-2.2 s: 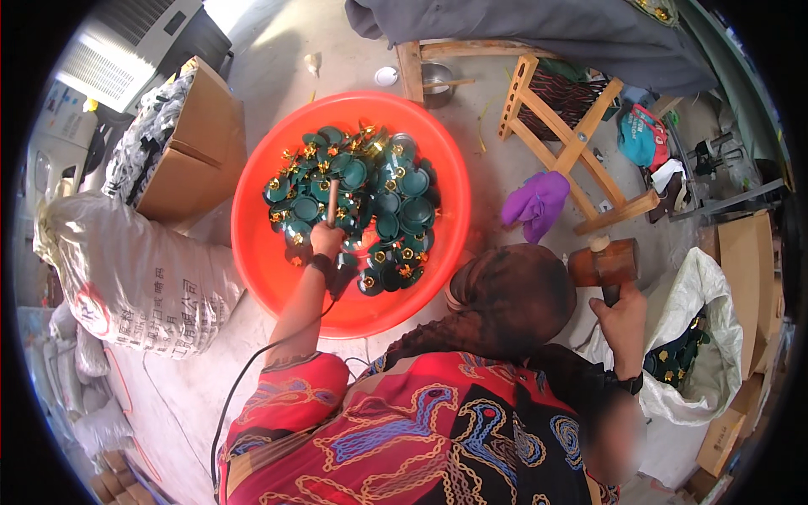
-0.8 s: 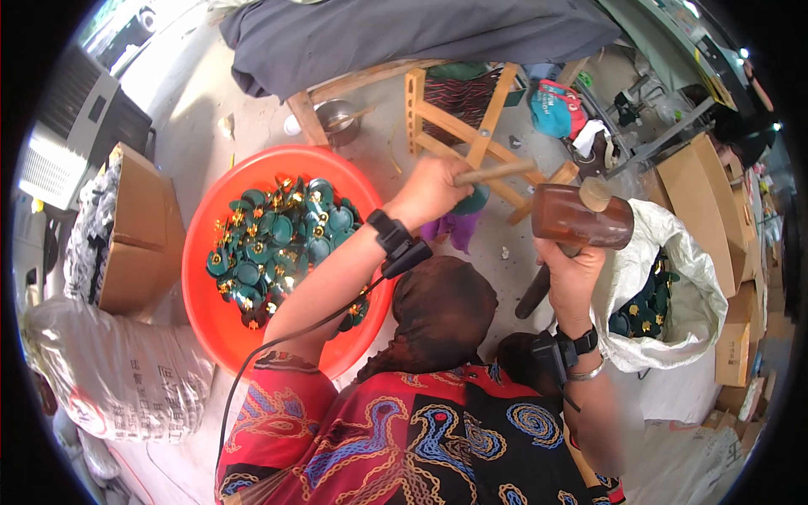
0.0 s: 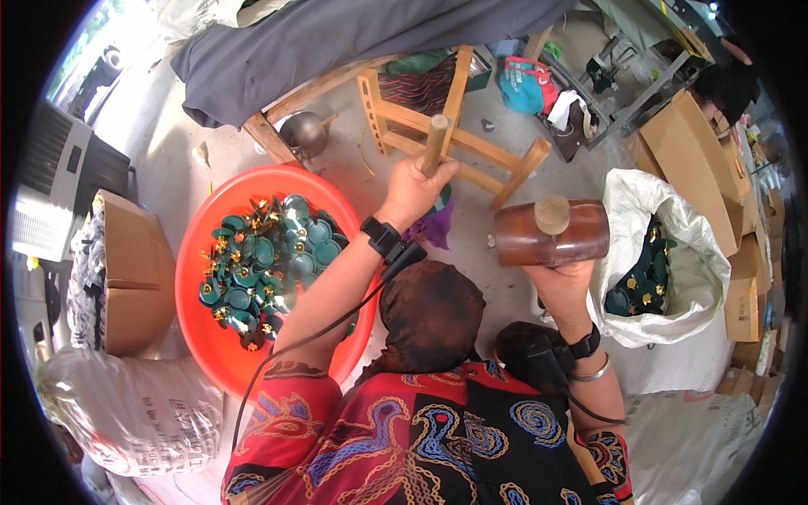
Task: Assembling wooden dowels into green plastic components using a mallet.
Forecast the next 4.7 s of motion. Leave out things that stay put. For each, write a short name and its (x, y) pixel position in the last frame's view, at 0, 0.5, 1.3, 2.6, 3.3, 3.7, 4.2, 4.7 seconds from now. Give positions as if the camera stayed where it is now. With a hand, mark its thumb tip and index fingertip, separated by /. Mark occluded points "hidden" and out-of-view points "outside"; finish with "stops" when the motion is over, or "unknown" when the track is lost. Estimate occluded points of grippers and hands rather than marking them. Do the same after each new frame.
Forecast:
brown-headed mallet: (552, 235) (582, 35) (503, 263) (526, 216) (537, 212) (544, 211) (493, 92) (519, 260)
wooden dowel: (433, 148) (446, 156) (633, 83) (279, 212) (372, 131) (422, 158) (431, 164) (486, 74)
green plastic disc with gold ornament: (441, 197) (447, 200) (641, 192) hidden hidden hidden hidden hidden
green plastic disc with gold ornament: hidden hidden hidden (327, 245) (425, 193) (439, 199) (438, 200) (508, 169)
left hand: (454, 163)/(449, 174) (457, 171)/(450, 176) (660, 133)/(653, 151) (318, 237)/(319, 244) (422, 145)/(429, 158) (448, 169)/(444, 176) (452, 178)/(443, 175) (528, 117)/(524, 140)
right hand: (514, 256)/(536, 219) (610, 97)/(630, 99) (528, 275)/(527, 259) (518, 252)/(525, 227) (521, 246)/(529, 220) (525, 241)/(534, 217) (526, 128)/(532, 116) (542, 284)/(543, 270)

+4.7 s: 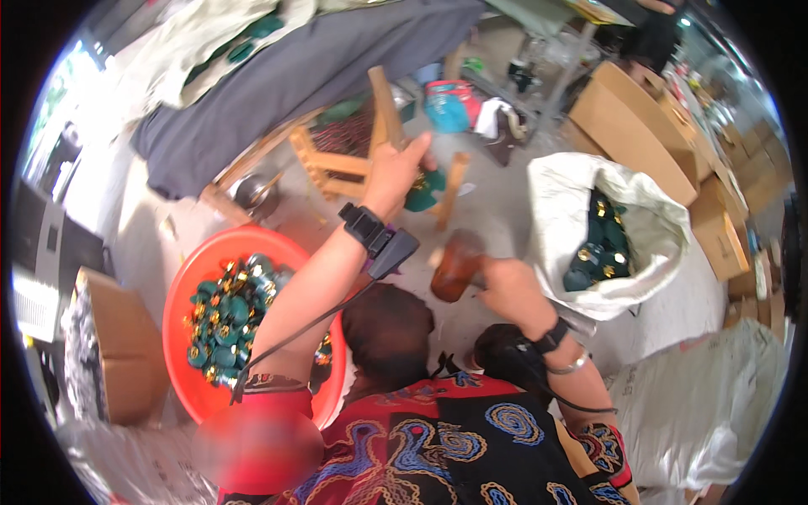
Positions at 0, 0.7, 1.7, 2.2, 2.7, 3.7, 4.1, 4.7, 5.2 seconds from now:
brown-headed mallet: (460, 266) (463, 250) (451, 240) (467, 239) (459, 210) (433, 287) (469, 245) (453, 257) (447, 253)
wooden dowel: (386, 110) (239, 286) (265, 259) (344, 166) (363, 193) (559, 86) (283, 234) (318, 334) (390, 187)
green plastic disc with gold ornament: hidden hidden (303, 290) (363, 227) (379, 228) (580, 189) hidden hidden hidden
left hand: (430, 137)/(434, 158) (267, 282)/(268, 284) (294, 281)/(294, 286) (361, 195)/(352, 197) (379, 197)/(379, 204) (587, 121)/(580, 127) (299, 241)/(297, 229) (317, 345)/(311, 343) (375, 209)/(361, 208)
right hand: (487, 282)/(485, 269) (481, 273)/(474, 249) (465, 267)/(464, 243) (474, 270)/(477, 247) (467, 240)/(474, 207) (464, 285)/(457, 277) (488, 272)/(483, 247) (470, 281)/(466, 258) (465, 281)/(463, 256)

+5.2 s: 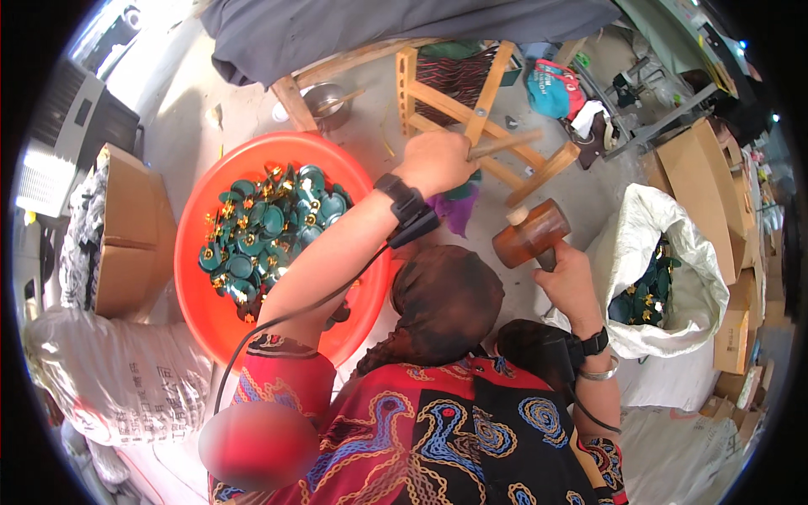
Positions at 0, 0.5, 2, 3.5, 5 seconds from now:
brown-headed mallet: (532, 236) (539, 241) (530, 250) (550, 229) (519, 257)
wooden dowel: (501, 145) (443, 120) (658, 89) (430, 116) (571, 63)
green plastic disc with gold ornament: hidden hidden hidden (455, 171) (582, 163)
left hand: (478, 162)/(459, 154) (480, 140)/(476, 155) (669, 133)/(656, 139) (447, 153)/(446, 145) (614, 123)/(607, 137)
right hand: (539, 271)/(546, 245) (548, 275)/(554, 251) (552, 275)/(553, 257) (545, 260)/(550, 242) (541, 283)/(544, 273)

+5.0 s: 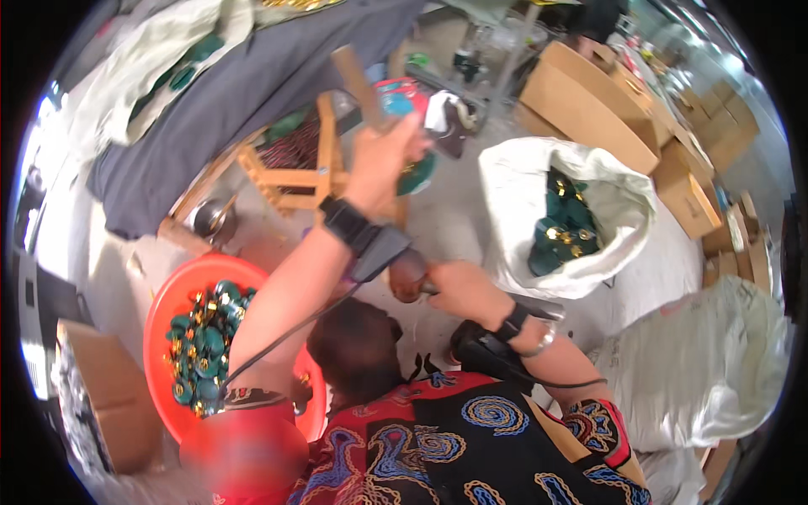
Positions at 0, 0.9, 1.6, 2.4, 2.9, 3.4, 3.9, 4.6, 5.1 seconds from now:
brown-headed mallet: (412, 276) (418, 263) (426, 259) (432, 240) (429, 241) (425, 30) (415, 261) (409, 255) (407, 242)
wooden dowel: (361, 91) (273, 341) (258, 323) (348, 284) (296, 193) (332, 193) (341, 110) (221, 278) (280, 315)
green plastic disc with gold ornament: hidden hidden hidden (325, 235) (333, 237) (346, 233) (383, 187) hidden hidden
left hand: (424, 117)/(428, 133) (282, 351)/(276, 347) (275, 337)/(269, 334) (321, 263)/(318, 251) (329, 197)/(338, 207) (344, 203)/(346, 209) (385, 134)/(387, 150) (235, 290)/(231, 293) (294, 331)/(293, 337)
right hand: (443, 289)/(442, 278) (437, 289)/(436, 273) (445, 286)/(440, 267) (436, 269)/(437, 253) (432, 271)/(443, 261) (367, 116)/(385, 100) (439, 276)/(442, 265) (428, 282)/(426, 256) (413, 271)/(418, 262)

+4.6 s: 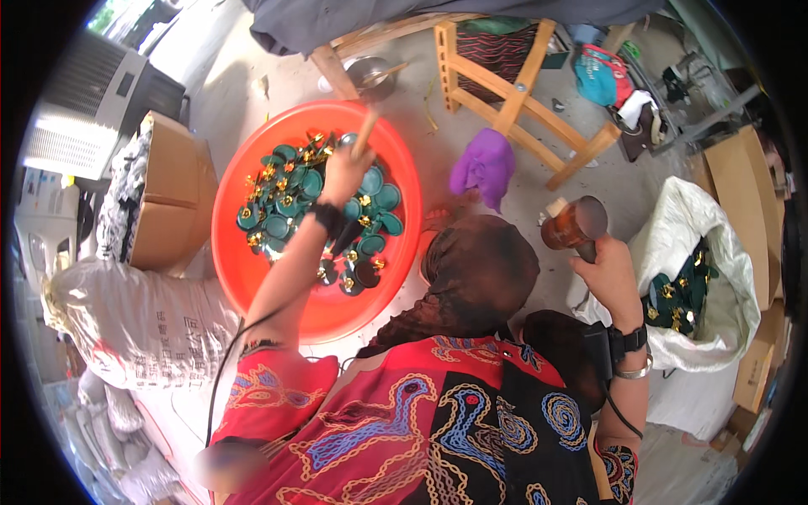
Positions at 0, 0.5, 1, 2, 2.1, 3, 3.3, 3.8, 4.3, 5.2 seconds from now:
brown-headed mallet: (574, 226) (581, 213) (569, 130) (555, 133) (556, 133) (619, 122) (552, 181) (570, 174) (664, 77) (612, 184)
wooden dowel: (364, 135) (395, 200) (428, 117) (480, 88) (488, 97) (535, 117) (492, 105) (553, 107) (518, 114) (483, 80)
green plastic disc with gold ornament: hidden hidden (498, 164) (515, 161) (517, 164) (534, 166) hidden hidden hidden (515, 152)
left hand: (373, 153)/(366, 154) (400, 222)/(395, 227) (477, 158)/(479, 157) (528, 110)/(527, 129) (533, 119)/(527, 135) (551, 142)/(540, 143) (516, 126)/(515, 143) (558, 131)/(544, 128) (527, 131)/(517, 125) (524, 106)/(520, 128)
right hand: (576, 261)/(587, 238) (572, 243)/(579, 238) (544, 157)/(555, 137) (529, 160)/(538, 152) (529, 161)/(539, 153) (633, 171)/(640, 155) (560, 223)/(569, 212) (576, 219)/(589, 202) (634, 116)/(646, 86) (602, 231)/(612, 218)

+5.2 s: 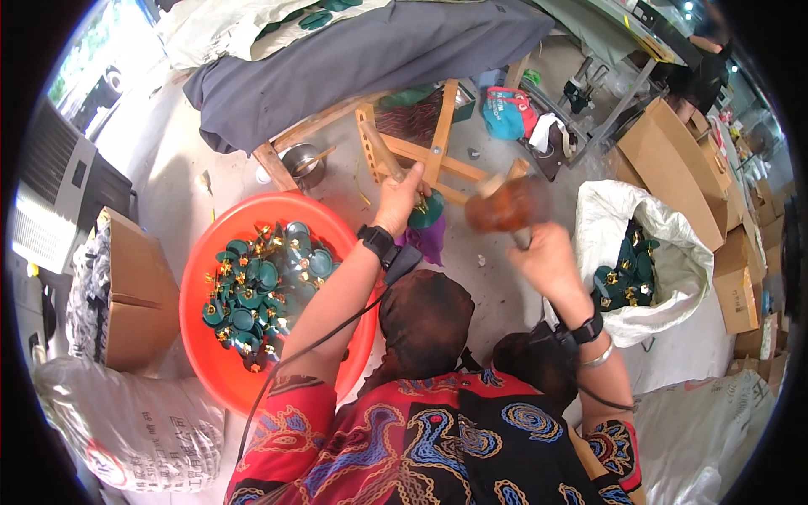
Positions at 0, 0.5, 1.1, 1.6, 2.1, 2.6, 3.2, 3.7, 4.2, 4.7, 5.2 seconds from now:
brown-headed mallet: (510, 207) (474, 278) (494, 267) (502, 251) (508, 226) (487, 186) (456, 182) (452, 179) (505, 104) (501, 178) (493, 265)
wooden dowel: (384, 153) (559, 87) (294, 188) (354, 292) (313, 262) (421, 229) (365, 165) (392, 167) (418, 180) (406, 172) (464, 107)
green plastic disc with gold ornament: (424, 208) (590, 181) hidden hidden hidden hidden hidden hidden hidden hidden hidden
green plastic disc with gold ornament: hidden hidden hidden hidden hidden (438, 211) (424, 215) (426, 216) (431, 220) (431, 216) (506, 191)
left hand: (422, 166)/(424, 186) (598, 130)/(595, 147) (322, 199)/(324, 214) (351, 316)/(346, 318) (324, 277)/(319, 263) (420, 225)/(426, 207) (415, 171)/(420, 191) (433, 180)/(427, 196) (439, 190)/(427, 202) (436, 187)/(428, 198) (513, 135)/(512, 160)
right hand: (512, 250)/(519, 235) (496, 283)/(490, 278) (520, 289)/(511, 270) (495, 279)/(496, 252) (487, 248)/(488, 223) (470, 210)/(474, 200) (439, 216)/(445, 202) (434, 214)/(440, 200) (487, 148)/(508, 134) (514, 220)/(516, 202) (518, 283)/(512, 274)

